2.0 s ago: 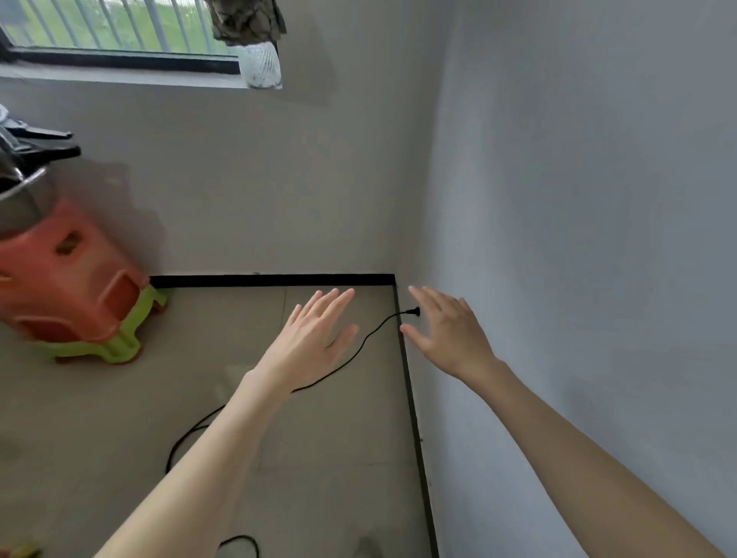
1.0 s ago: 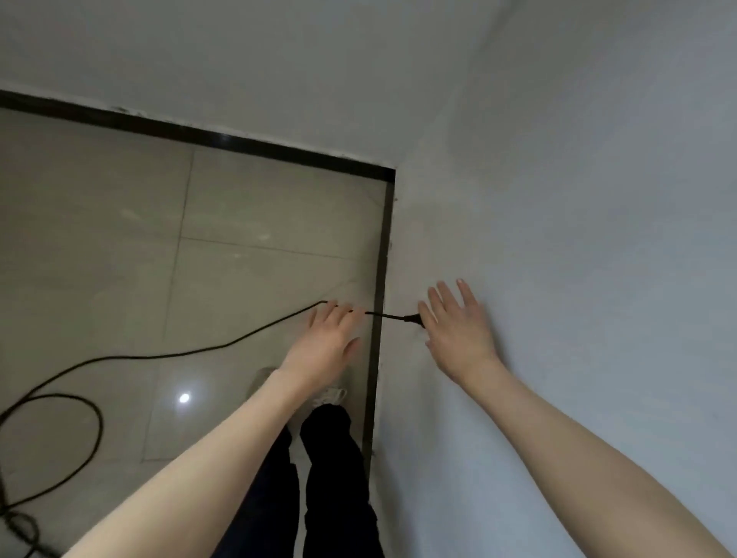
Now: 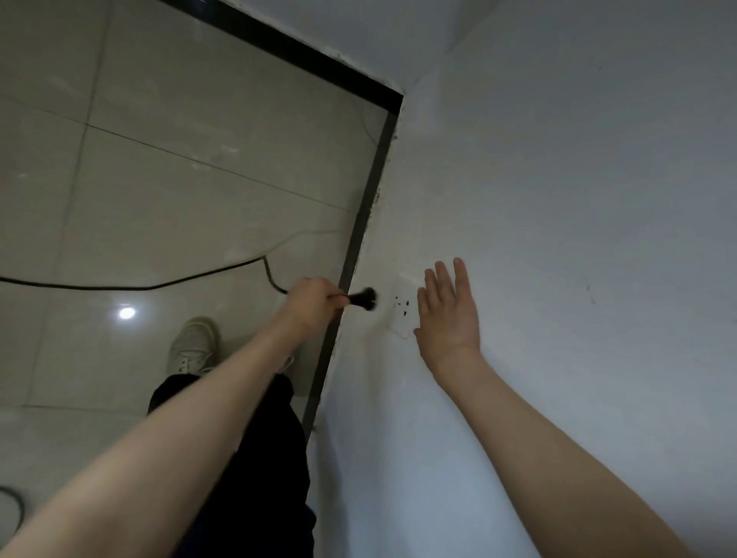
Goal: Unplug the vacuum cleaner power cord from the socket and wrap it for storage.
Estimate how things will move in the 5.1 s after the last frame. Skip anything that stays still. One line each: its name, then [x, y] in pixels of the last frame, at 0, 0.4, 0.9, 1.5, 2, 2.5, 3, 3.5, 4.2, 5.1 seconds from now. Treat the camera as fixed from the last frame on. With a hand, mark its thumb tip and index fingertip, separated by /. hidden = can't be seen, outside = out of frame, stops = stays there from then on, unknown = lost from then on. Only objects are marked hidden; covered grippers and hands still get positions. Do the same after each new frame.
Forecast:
black power cord with plug: [263, 260] [79, 308] hidden hidden hidden hidden hidden hidden hidden hidden
left hand: [343, 297]/[342, 301] [191, 268]/[205, 267] unknown
right hand: [414, 329]/[415, 278] [300, 335]/[309, 278] unknown

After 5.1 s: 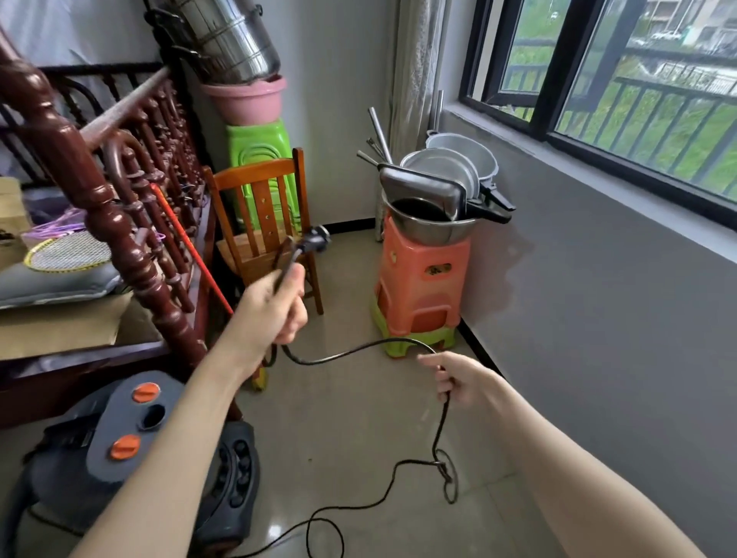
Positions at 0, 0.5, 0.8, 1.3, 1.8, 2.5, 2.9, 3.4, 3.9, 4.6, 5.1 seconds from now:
black power cord with plug: [311, 362] [381, 337] [340, 352] [299, 359] [350, 369] [315, 373] [300, 392] [303, 405] [277, 356] [188, 335] [239, 359]
left hand: [300, 266]/[302, 295] [377, 330]/[387, 353] [324, 275]/[335, 299] [270, 265]/[279, 293] [326, 327]/[333, 341] [328, 367]/[333, 379] [307, 360]/[320, 379] [335, 373]/[337, 382] [287, 317]/[285, 324] [174, 345]/[173, 356] [233, 344]/[235, 356]
right hand: [416, 359]/[436, 365] [403, 271]/[401, 261] [390, 358]/[385, 387] [376, 361]/[369, 353] [374, 307]/[376, 300] [438, 285]/[444, 275] [405, 320]/[379, 299] [383, 329]/[351, 303] [339, 433]/[323, 421] [322, 399]/[340, 389] [272, 346]/[271, 349]

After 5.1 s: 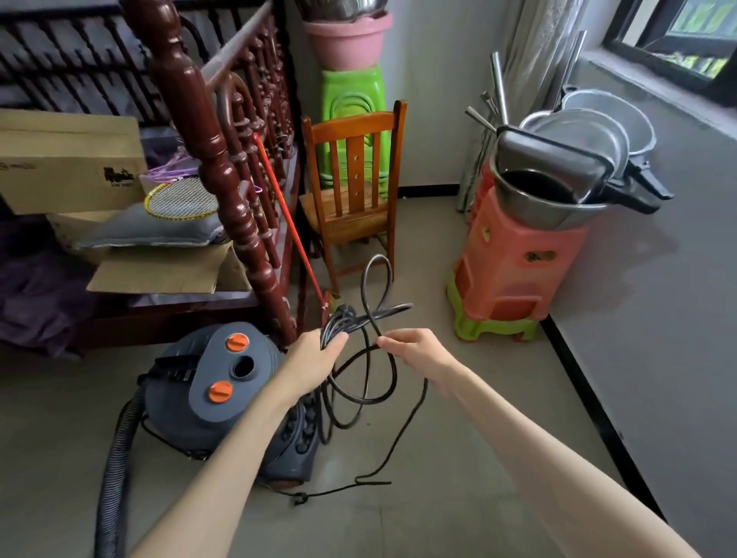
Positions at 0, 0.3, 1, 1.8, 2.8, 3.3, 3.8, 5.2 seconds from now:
black power cord with plug: [346, 345] [322, 375] [335, 331] [368, 345] [313, 305] [362, 342] [368, 307] [351, 332]
left hand: [343, 330]/[343, 343] [293, 304]/[307, 313] [305, 270]/[318, 285] [375, 278]/[380, 302] [329, 292]/[329, 325] [353, 284]/[361, 315] [345, 224]/[361, 243] [343, 288]/[357, 303]
right hand: [380, 336]/[375, 337] [431, 338]/[429, 345] [509, 291]/[488, 310] [435, 300]/[434, 324] [428, 309]/[436, 308] [429, 255]/[405, 263] [361, 379]/[364, 353] [413, 246]/[390, 256]

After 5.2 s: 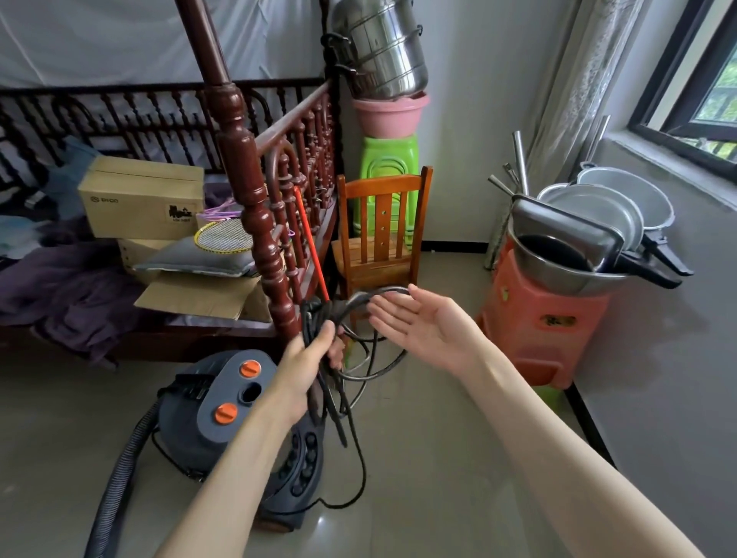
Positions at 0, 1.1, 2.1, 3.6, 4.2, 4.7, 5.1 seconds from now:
black power cord with plug: [334, 362] [207, 388] outside [211, 337] [228, 370] [226, 381] [229, 386]
left hand: [333, 323]/[342, 337] [217, 380]/[237, 402] outside [208, 357]/[225, 352] [217, 420]/[227, 399] [238, 363]/[253, 349] [236, 362]/[251, 352]
right hand: [397, 293]/[376, 299] [251, 346]/[252, 332] [100, 436]/[101, 433] [236, 330]/[231, 346] [251, 376]/[276, 378] [250, 380]/[270, 375] [227, 397]/[253, 393]

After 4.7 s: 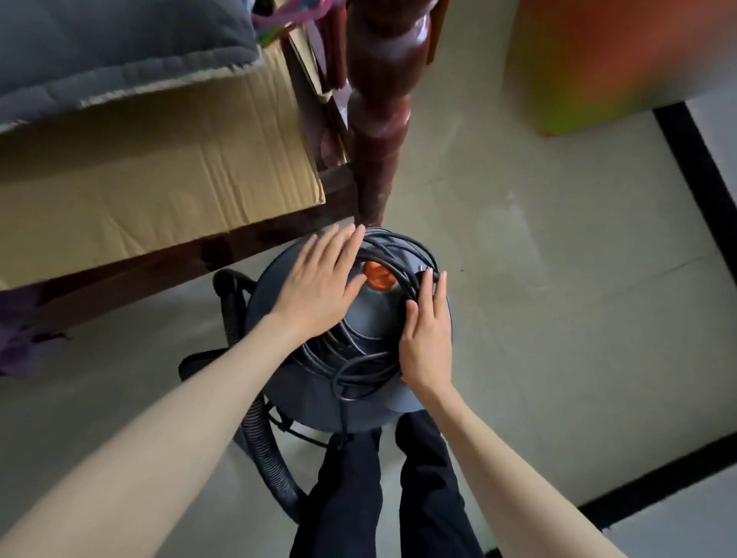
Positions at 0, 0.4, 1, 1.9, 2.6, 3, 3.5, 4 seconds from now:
black power cord with plug: [363, 316] [374, 320] [451, 316] [558, 216] [595, 114] [607, 43] outside outside
gray canister vacuum cleaner with hose: [349, 334] [346, 332] [408, 319] [501, 257] [543, 173] [555, 115] [547, 38] outside
left hand: [361, 276]/[354, 233] [357, 278]/[354, 240] [425, 278]/[406, 241] [535, 220]/[503, 176] [591, 114]/[557, 69] [603, 40]/[555, 17] outside outside
right hand: [412, 296]/[428, 266] [392, 341]/[418, 308] [484, 323]/[485, 282] [567, 234]/[567, 219] [619, 119]/[619, 102] [628, 47]/[632, 15] outside outside

